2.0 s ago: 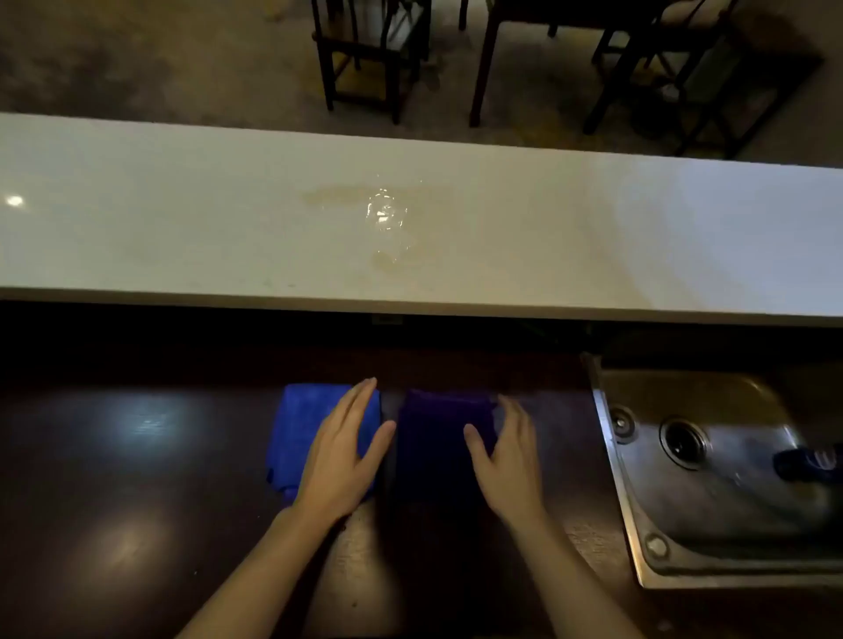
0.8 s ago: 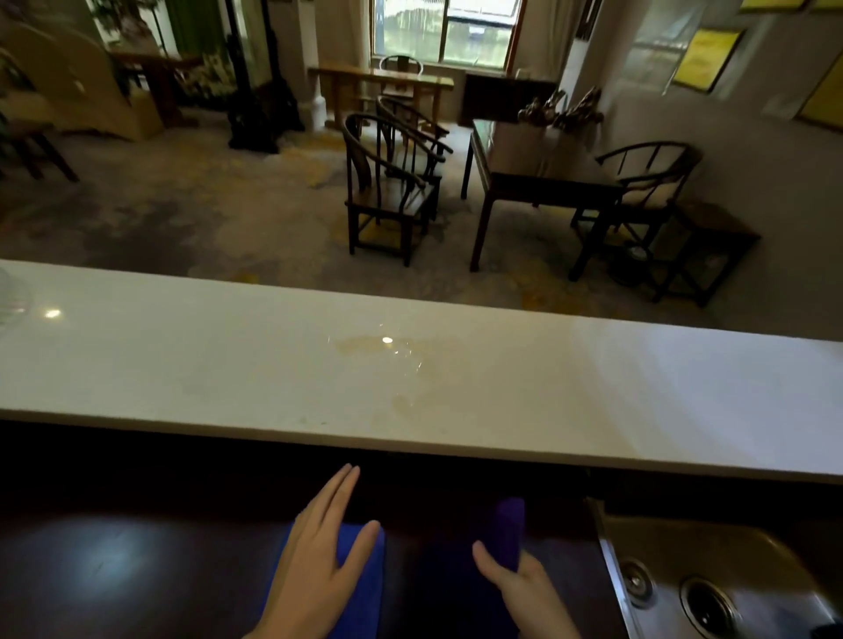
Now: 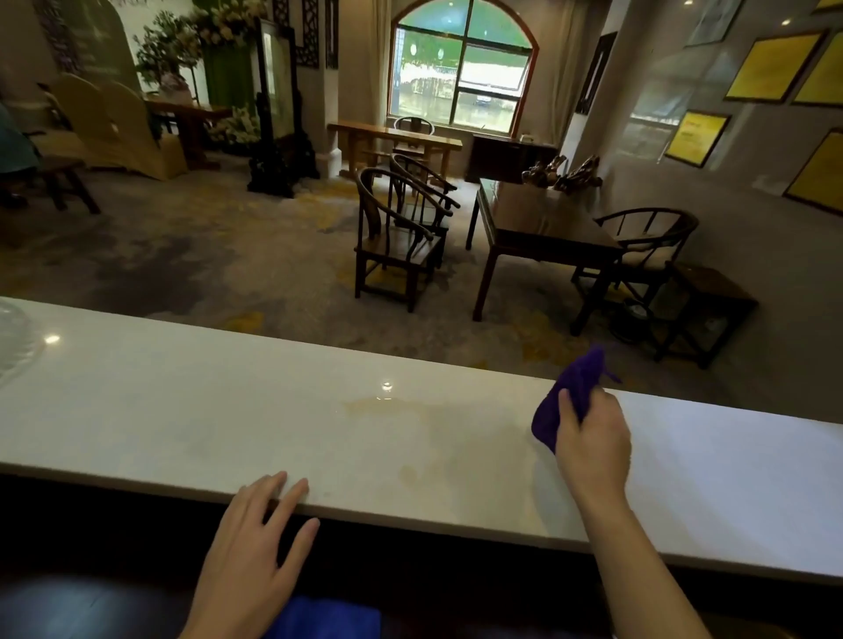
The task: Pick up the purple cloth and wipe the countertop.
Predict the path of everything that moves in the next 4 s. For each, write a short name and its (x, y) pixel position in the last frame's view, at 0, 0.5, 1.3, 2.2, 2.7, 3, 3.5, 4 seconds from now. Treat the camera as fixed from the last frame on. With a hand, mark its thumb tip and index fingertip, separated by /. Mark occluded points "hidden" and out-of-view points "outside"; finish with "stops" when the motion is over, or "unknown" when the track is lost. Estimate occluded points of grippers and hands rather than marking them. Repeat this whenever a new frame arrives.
purple cloth: (566, 402) (478, 405) (314, 399) (533, 465) (371, 456) (263, 459) (345, 463) (480, 465)
left hand: (312, 520)/(301, 494) (304, 517)/(303, 488) (279, 525)/(275, 483) (287, 522)/(280, 495) (245, 542)/(243, 500) (197, 557)/(189, 509) (258, 536)/(253, 490) (301, 524)/(297, 482)
right hand: (559, 398)/(574, 386) (460, 408)/(469, 411) (281, 412)/(295, 395) (508, 467)/(523, 457) (339, 458)/(354, 454) (223, 477)/(244, 455) (320, 487)/(336, 459) (456, 481)/(470, 458)

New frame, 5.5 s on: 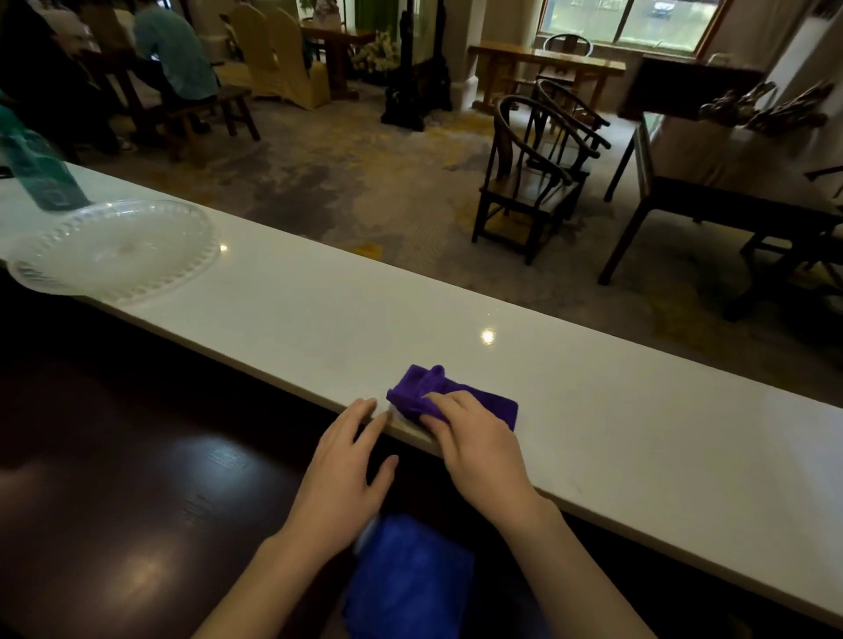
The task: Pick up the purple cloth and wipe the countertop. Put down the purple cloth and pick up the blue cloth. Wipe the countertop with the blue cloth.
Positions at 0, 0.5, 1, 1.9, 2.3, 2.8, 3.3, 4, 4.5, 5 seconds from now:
purple cloth: (452, 399) (502, 503) outside outside (534, 630) stops
blue cloth: (410, 580) (410, 580) (410, 580) (410, 580) (419, 590) (410, 599) (467, 610) (741, 449) (632, 381) (582, 360)
left hand: (395, 457)/(387, 409) (454, 465)/(482, 468) (509, 622)/(521, 622) (512, 636)/(504, 612) (409, 569)/(391, 539) (396, 561)/(375, 557) (390, 547)/(391, 534) (425, 446)/(411, 439) (420, 441)/(415, 437) (414, 465)/(418, 428)
right hand: (427, 412)/(420, 396) (559, 457)/(514, 455) outside outside (501, 599)/(518, 578) (434, 585)/(460, 588) (487, 577)/(496, 556) (794, 386)/(795, 389) (617, 361)/(626, 373) (534, 330)/(535, 352)

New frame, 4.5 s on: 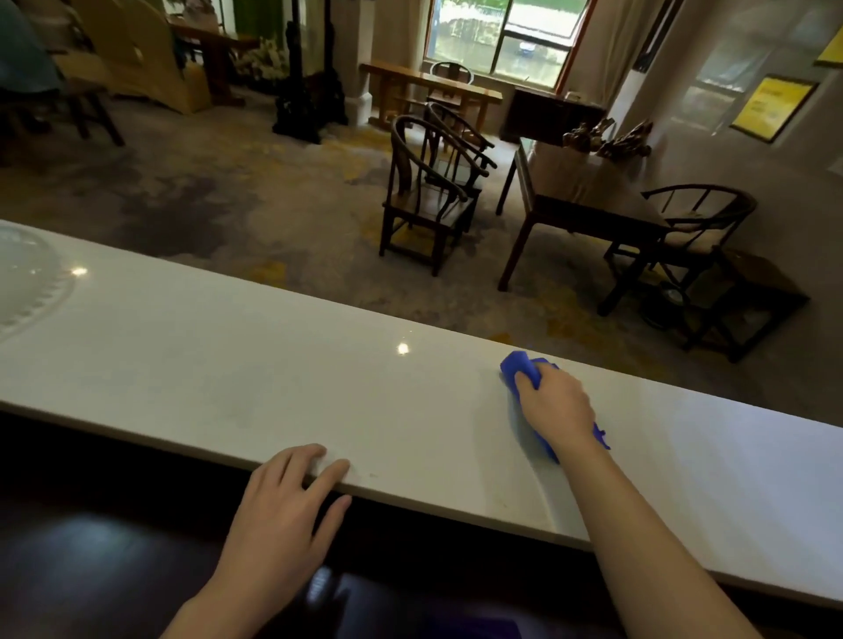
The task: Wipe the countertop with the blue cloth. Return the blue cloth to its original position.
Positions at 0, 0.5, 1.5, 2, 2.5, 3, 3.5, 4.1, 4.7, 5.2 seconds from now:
blue cloth: (537, 389) (489, 372) (477, 401) (620, 480) (469, 448) (396, 449) (564, 486) (528, 592) outside outside
left hand: (343, 490)/(337, 483) (339, 515)/(340, 473) (334, 510)/(332, 470) (341, 516)/(330, 475) (309, 521)/(307, 469) (307, 522)/(303, 474) (311, 526)/(301, 475) (430, 507)/(417, 466) (367, 600)/(370, 609) outside
right hand: (524, 373)/(532, 384) (448, 350)/(451, 372) (428, 399)/(429, 395) (570, 448)/(573, 453) (411, 418)/(419, 438) (344, 468)/(349, 445) (514, 488)/(518, 476) (548, 499)/(517, 511) (447, 594)/(429, 600) outside

